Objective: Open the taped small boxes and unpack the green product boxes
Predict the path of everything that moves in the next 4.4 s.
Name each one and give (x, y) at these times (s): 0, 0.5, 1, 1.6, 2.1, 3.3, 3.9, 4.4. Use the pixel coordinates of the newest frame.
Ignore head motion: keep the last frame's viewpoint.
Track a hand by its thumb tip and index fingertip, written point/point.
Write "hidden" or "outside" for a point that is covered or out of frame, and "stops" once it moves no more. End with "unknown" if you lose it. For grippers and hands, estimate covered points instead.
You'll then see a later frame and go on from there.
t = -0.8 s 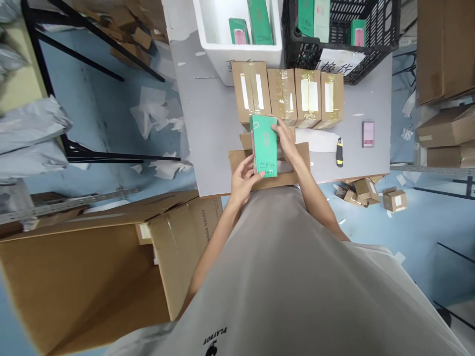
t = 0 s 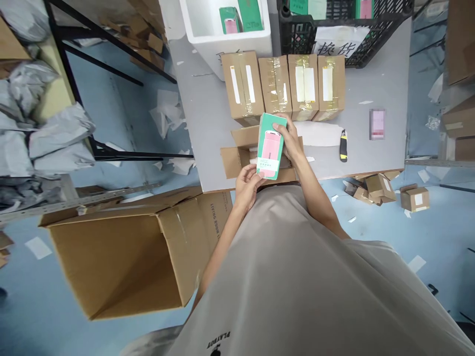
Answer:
green product box with pink picture: (270, 146) (265, 151) (273, 141) (272, 138) (282, 138) (284, 140) (284, 143) (277, 139)
left hand: (263, 173)/(255, 167) (253, 171)/(264, 169) (270, 167)/(260, 161) (265, 167)/(258, 159) (277, 170)/(265, 155) (283, 174)/(276, 154) (280, 169)/(275, 160) (263, 159)/(258, 158)
right hand: (265, 121)/(267, 117) (274, 128)/(271, 124) (282, 121)/(276, 114) (272, 114)/(270, 110) (278, 118)/(282, 109) (278, 117)/(282, 107) (279, 122)/(278, 107) (281, 120)/(284, 111)

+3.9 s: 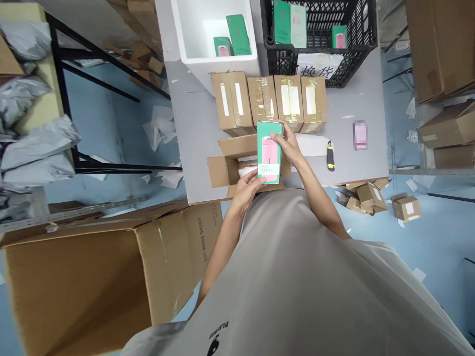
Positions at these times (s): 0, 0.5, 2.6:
green product box with pink picture: (269, 152) (263, 149) (260, 159)
left hand: (266, 177)/(263, 169) (249, 168)/(245, 167) (250, 153)/(255, 157)
right hand: (263, 132)/(264, 119) (265, 130)/(269, 123) (264, 181)/(255, 172)

